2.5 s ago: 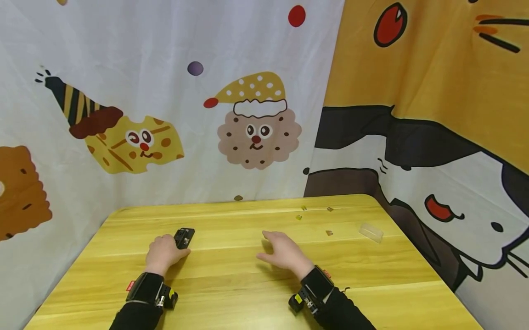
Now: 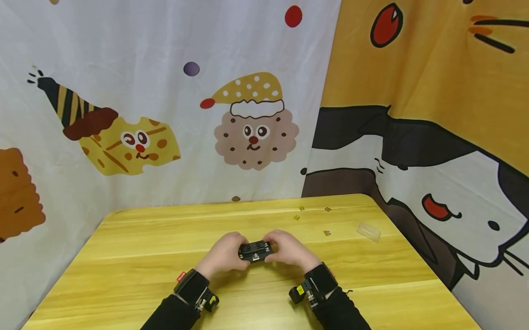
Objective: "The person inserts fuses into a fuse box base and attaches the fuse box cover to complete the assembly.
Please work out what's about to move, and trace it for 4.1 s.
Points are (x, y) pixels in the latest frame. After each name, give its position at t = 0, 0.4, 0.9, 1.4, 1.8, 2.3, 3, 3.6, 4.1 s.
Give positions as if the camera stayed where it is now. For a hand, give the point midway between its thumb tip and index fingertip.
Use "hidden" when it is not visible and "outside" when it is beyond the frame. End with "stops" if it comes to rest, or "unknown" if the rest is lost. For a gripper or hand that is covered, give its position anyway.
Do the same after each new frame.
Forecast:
right hand: (266, 253) (270, 254) (270, 254) (270, 254) (271, 253) (286, 246) (313, 235) (327, 233) (330, 234)

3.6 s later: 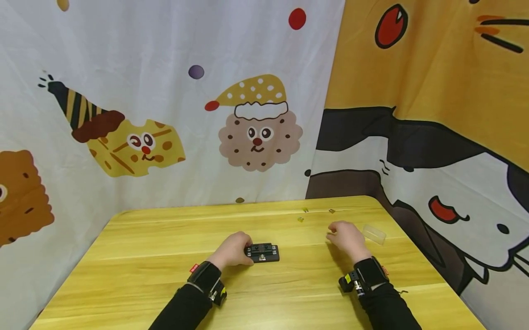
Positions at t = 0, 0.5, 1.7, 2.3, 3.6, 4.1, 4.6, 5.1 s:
small yellow blade fuse: (331, 234) (331, 234) (330, 235) (329, 234) (300, 232) (281, 236) (266, 240) hidden
right hand: (331, 235) (334, 236) (334, 238) (334, 237) (305, 233) (285, 237) (269, 240) (259, 243)

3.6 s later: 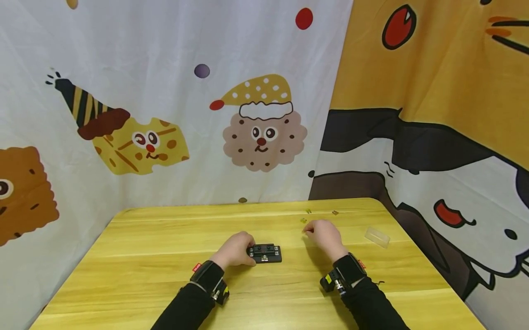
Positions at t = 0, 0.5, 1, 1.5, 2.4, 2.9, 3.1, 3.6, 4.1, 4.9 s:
small yellow blade fuse: (303, 233) (284, 237) (268, 240) hidden hidden hidden hidden hidden hidden hidden
right hand: (307, 234) (288, 237) (272, 240) (262, 243) stops

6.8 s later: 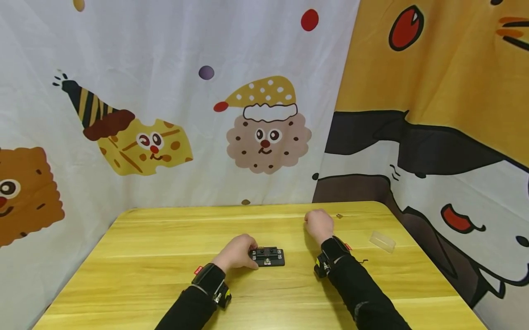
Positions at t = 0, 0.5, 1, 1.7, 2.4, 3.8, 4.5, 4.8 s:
small yellow blade fuse: hidden hidden hidden hidden hidden (294, 229) (276, 243) (273, 247)
right hand: (309, 223) (313, 226) (311, 223) (311, 221) (311, 222) (299, 227) (278, 241) (276, 244)

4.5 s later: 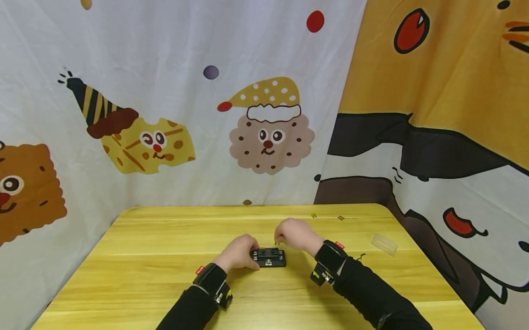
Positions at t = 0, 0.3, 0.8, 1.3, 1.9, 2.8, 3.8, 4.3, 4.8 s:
right hand: (280, 242) (278, 245) (276, 247) (276, 248) (276, 248) (276, 249) (275, 250) (282, 246) (304, 227)

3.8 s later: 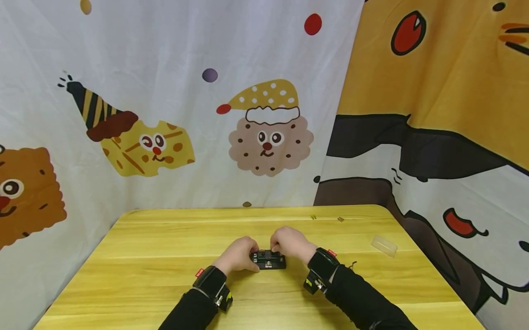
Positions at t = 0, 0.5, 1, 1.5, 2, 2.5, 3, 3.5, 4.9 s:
small yellow blade fuse: (313, 217) (313, 217) hidden hidden hidden hidden hidden (312, 220) (302, 223)
right hand: (275, 252) (281, 248) (303, 229) (314, 218) (317, 216) (316, 217) (316, 219) (316, 221) (306, 223)

